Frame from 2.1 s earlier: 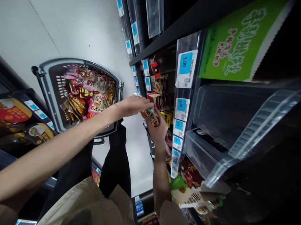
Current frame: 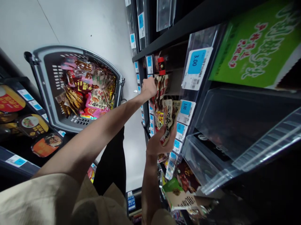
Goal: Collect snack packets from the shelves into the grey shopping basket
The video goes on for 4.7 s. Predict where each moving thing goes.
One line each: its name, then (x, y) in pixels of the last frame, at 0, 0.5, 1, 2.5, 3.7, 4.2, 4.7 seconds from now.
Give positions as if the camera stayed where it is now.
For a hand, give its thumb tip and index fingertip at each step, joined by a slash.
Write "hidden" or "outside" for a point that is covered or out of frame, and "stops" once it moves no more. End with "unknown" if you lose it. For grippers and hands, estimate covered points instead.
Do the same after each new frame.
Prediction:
bunch of beige and red snack packets: (168, 117) (164, 95) hidden (167, 84) hidden hidden hidden
right hand: (164, 128)/(173, 121) (164, 103)/(169, 91) unknown

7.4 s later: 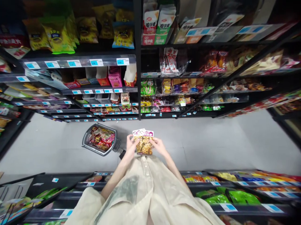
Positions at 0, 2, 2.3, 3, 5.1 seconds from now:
yellow snack packet with purple and white top: (141, 141) (134, 122) (131, 120) (132, 114) hidden
yellow snack packet with purple and white top: (147, 143) (135, 121) (132, 119) (132, 113) hidden
left hand: (140, 138)/(132, 136) (133, 124)/(133, 124) (131, 122)/(131, 122) (140, 119)/(140, 119) (139, 114)/(139, 114)
right hand: (149, 139)/(148, 140) (139, 125)/(141, 124) (135, 122)/(137, 122) (135, 112)/(134, 112) unknown

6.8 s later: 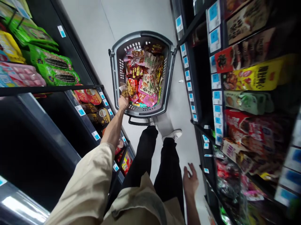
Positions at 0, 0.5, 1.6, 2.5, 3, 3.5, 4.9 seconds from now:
yellow snack packet with purple and white top: (125, 92) (133, 145) hidden hidden hidden hidden hidden
yellow snack packet with purple and white top: (126, 91) (137, 144) hidden hidden hidden hidden hidden
left hand: (126, 99)/(123, 98) (127, 152)/(130, 144) outside unknown
right hand: (186, 167)/(189, 163) (162, 191)/(167, 169) unknown

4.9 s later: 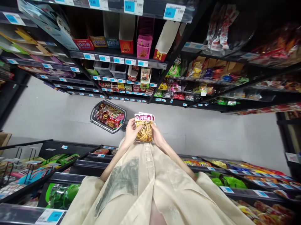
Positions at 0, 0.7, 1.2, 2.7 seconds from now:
yellow snack packet with purple and white top: (143, 128) (139, 131) (142, 129) (151, 120)
yellow snack packet with purple and white top: (149, 127) (181, 122) (145, 128) (154, 117)
left hand: (143, 126)/(137, 119) (140, 130)/(135, 124) (136, 122)/(138, 122) (148, 119)/(144, 118)
right hand: (150, 124)/(145, 122) (182, 120)/(176, 120) (140, 128)/(144, 122) (158, 112)/(155, 107)

